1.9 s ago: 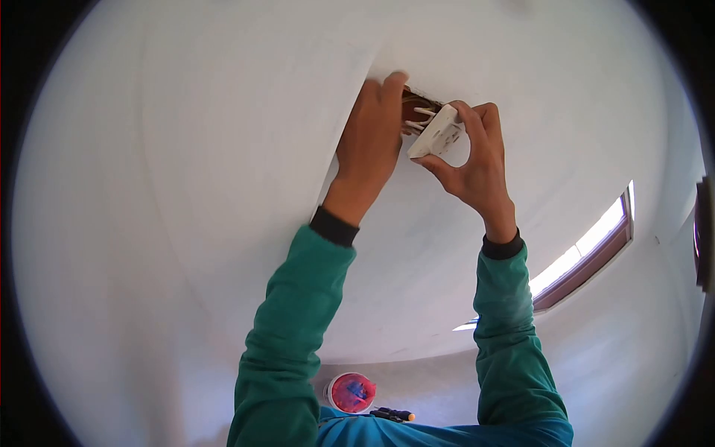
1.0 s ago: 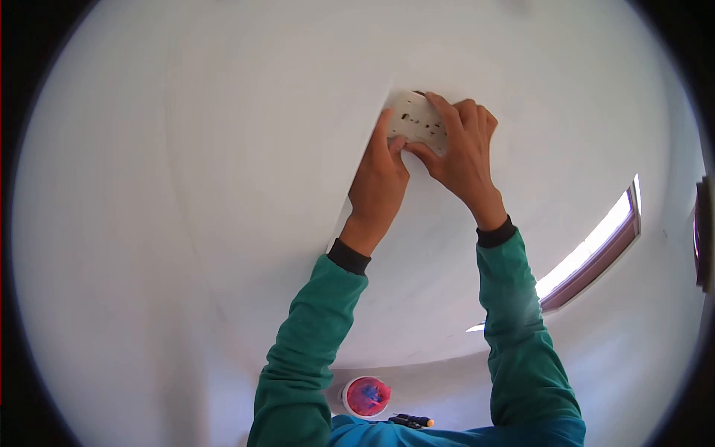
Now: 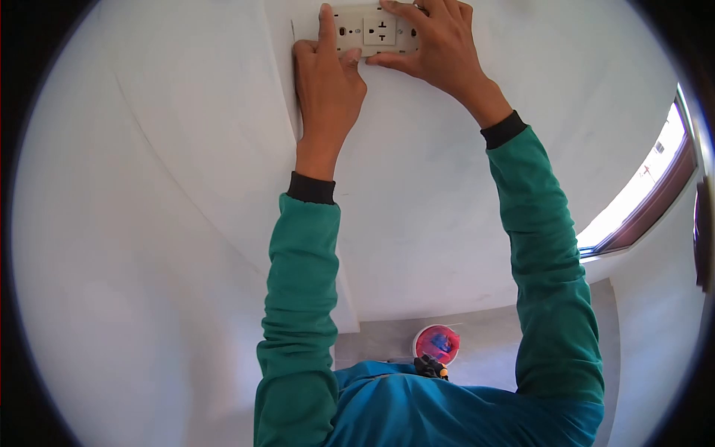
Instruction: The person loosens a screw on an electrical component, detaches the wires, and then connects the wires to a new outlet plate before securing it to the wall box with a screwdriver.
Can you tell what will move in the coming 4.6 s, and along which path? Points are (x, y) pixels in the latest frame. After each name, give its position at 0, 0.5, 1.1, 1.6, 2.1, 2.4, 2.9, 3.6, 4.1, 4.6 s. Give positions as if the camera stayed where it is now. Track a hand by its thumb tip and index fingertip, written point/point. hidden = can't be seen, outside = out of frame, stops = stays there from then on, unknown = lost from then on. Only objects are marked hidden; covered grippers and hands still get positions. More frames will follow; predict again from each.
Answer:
cream outlet plate: (377, 30) (353, 44) (363, 26) (365, 26) (353, 39) (347, 46) (351, 42) (336, 33) (333, 34) (342, 44)
left hand: (349, 57)/(319, 11) (352, 66)/(303, 25) (385, 57)/(304, 7) (385, 58)/(307, 7) (371, 65)/(301, 21) (365, 71)/(298, 29) (368, 66)/(301, 26) (352, 44)/(297, 14) (347, 49)/(296, 17) (351, 59)/(303, 24)
right hand: (377, 60)/(392, 6) (383, 72)/(394, 18) (399, 64)/(411, 2) (399, 59)/(412, 7) (432, 21)/(423, 17) (396, 48)/(400, 31) (395, 46)/(391, 39) (388, 41)/(393, 38) (375, 54)/(392, 50) (383, 60)/(401, 58)

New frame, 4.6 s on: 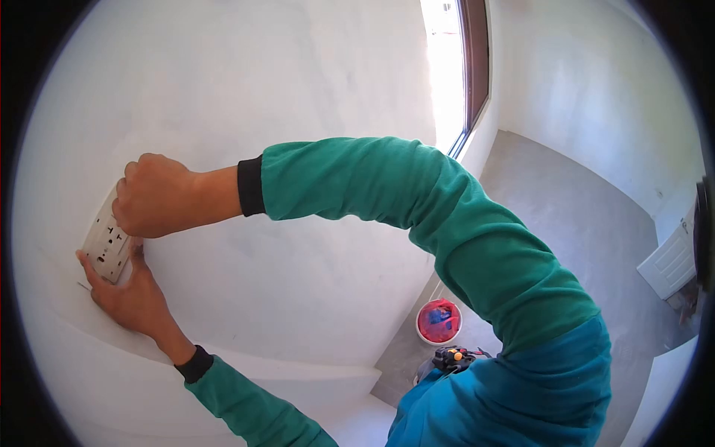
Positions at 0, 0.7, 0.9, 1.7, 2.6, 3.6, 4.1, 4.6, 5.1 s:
left hand: (127, 239)/(81, 249) (129, 240)/(77, 251) (129, 241)/(76, 253) (133, 238)/(75, 255) (127, 237)/(74, 249) (127, 237)/(76, 252) (130, 237)/(80, 249) (131, 241)/(75, 258) (118, 258)/(75, 257)
right hand: (142, 217)/(149, 202) (134, 231)/(140, 207) (135, 220)/(149, 207) (144, 215)/(154, 208) (135, 222)/(141, 203) (133, 214)/(146, 204) (144, 224)/(145, 211) (140, 219)/(97, 212) (133, 237)/(91, 215)

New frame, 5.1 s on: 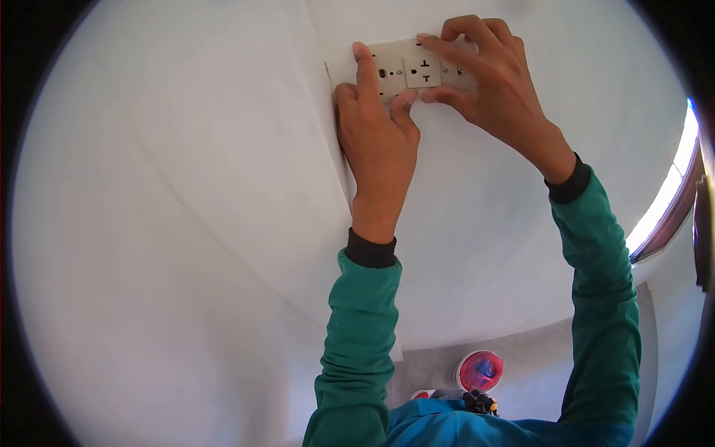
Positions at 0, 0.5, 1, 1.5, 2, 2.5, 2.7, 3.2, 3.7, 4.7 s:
cream outlet plate: (421, 70) (426, 74) (438, 67) (434, 66) (433, 66) (428, 60) (428, 59) (434, 62) (430, 68) (419, 69)
small silver screw: hidden hidden hidden (458, 312) (443, 79) (428, 58) (426, 53) (432, 55) (427, 62) hidden
left hand: (406, 96)/(361, 51) (401, 130)/(381, 96) (445, 352)/(447, 352) (453, 314)/(455, 306) (409, 89)/(420, 78) (396, 65)/(393, 61) (385, 67)/(386, 66) (398, 67)/(396, 78) (390, 76)/(391, 82) (366, 92)/(375, 75)
right hand: (438, 98)/(425, 45) (438, 88)/(440, 47) (447, 92)/(441, 41) (446, 92)/(438, 39) (444, 93)/(438, 40) (438, 88)/(438, 35) (437, 86)/(440, 34) (442, 89)/(448, 36) (441, 97)/(443, 38) (421, 96)/(426, 41)

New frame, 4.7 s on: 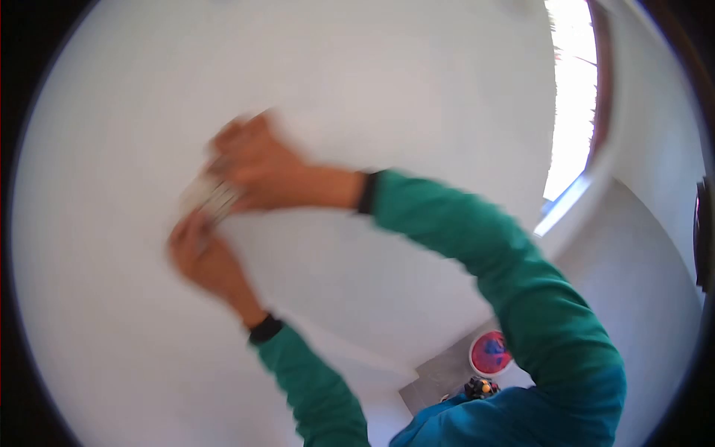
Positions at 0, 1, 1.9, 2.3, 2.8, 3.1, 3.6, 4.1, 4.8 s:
cream outlet plate: (220, 192) (213, 195) (211, 189) (212, 184) (227, 185) (219, 190) (215, 189) (202, 189) (184, 192)
small silver screw: hidden (199, 210) (178, 222) (177, 217) (138, 212) stops
left hand: (204, 225)/(199, 214) (198, 213)/(192, 212) (194, 211)/(189, 210) (205, 200)/(183, 205) (242, 206)/(208, 200) (249, 207)/(235, 190) (254, 185)/(228, 186) (269, 165)/(232, 167) (218, 186)/(189, 193)
right hand: (235, 206)/(211, 171) (231, 212)/(209, 179) (231, 198)/(196, 172) (233, 194)/(197, 167) (249, 190)/(214, 167) (237, 190)/(203, 175) (254, 173)/(213, 162) (466, 233)/(458, 229) (476, 388)/(469, 376)

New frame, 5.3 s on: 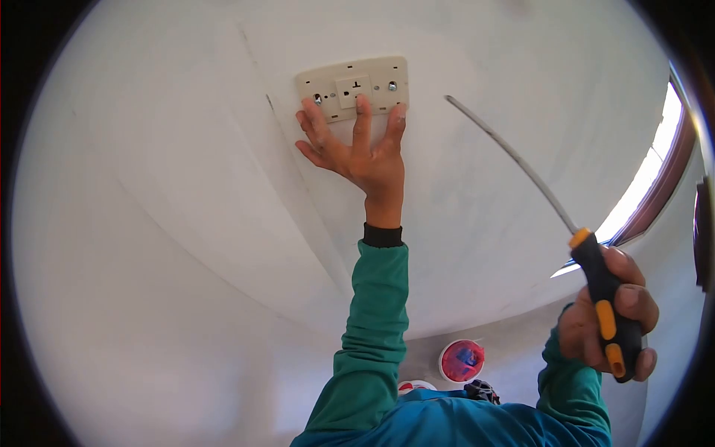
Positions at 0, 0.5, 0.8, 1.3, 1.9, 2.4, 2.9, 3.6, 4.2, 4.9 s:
cream outlet plate: (353, 91) (358, 90) (359, 87) (364, 88) (362, 88) (363, 86) (364, 85) (368, 85) (373, 86) (393, 81)
small silver screw: (392, 85) (392, 85) (399, 83) (403, 83) (402, 83) (402, 82) (404, 80) (407, 81) (412, 81) (430, 80)
black and yellow screwdriver: (579, 238) (503, 198) (502, 186) (495, 187) (493, 185) (497, 188) (492, 183) (468, 175) (474, 173) (493, 161)
left hand: (400, 111)/(371, 96) (411, 112)/(376, 98) (412, 110)/(378, 95) (415, 110)/(381, 96) (414, 110)/(381, 97) (415, 108)/(382, 95) (407, 107)/(383, 92) (417, 105)/(386, 93) (418, 104)/(386, 93) (437, 101)/(407, 88)
right hand: (584, 374)/(636, 381) (501, 304)/(588, 325) (502, 292)/(587, 321) (506, 315)/(547, 319) (502, 312)/(563, 359) (493, 312)/(559, 363) (491, 309)/(546, 359) (466, 290)/(450, 352) (485, 283)/(470, 331) (513, 290)/(507, 335)

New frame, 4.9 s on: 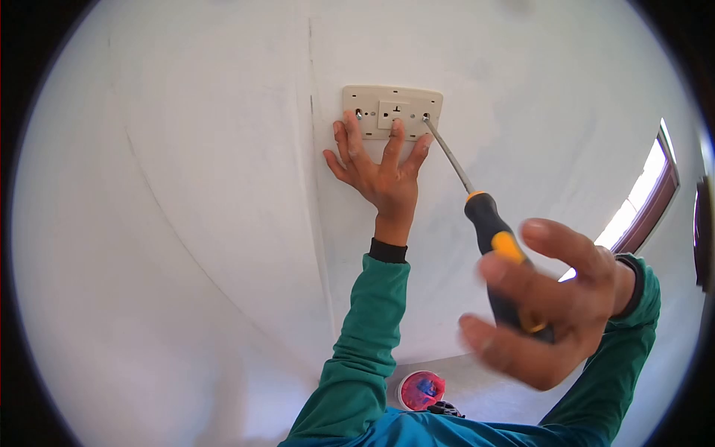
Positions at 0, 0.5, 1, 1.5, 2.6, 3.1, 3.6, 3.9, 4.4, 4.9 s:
cream outlet plate: (392, 114) (389, 113) (386, 138) (384, 136) (383, 133) (381, 130) (375, 130) stops
small silver screw: (426, 118) (424, 116) (411, 142) (421, 140) (418, 137) (415, 132) (409, 133) stops
black and yellow screwdriver: (476, 198) (466, 209) (515, 257) (559, 245) (485, 241) (472, 230) (455, 232) (448, 234) (439, 233) (444, 237)
left hand: (429, 139)/(404, 123) (425, 139)/(401, 123) (418, 159)/(397, 142) (415, 156)/(395, 140) (413, 158)/(395, 144) (413, 156)/(391, 141) (411, 155)/(387, 143) (409, 154)/(384, 142) stops
right hand: (484, 311)/(479, 346) (473, 313)/(446, 365) (493, 376)/(490, 385) (535, 361)/(538, 363) (491, 340)/(469, 381) (484, 326)/(467, 377) (473, 338)/(452, 362) (461, 342)/(453, 377) (449, 341)/(446, 359) (465, 335)/(435, 382)

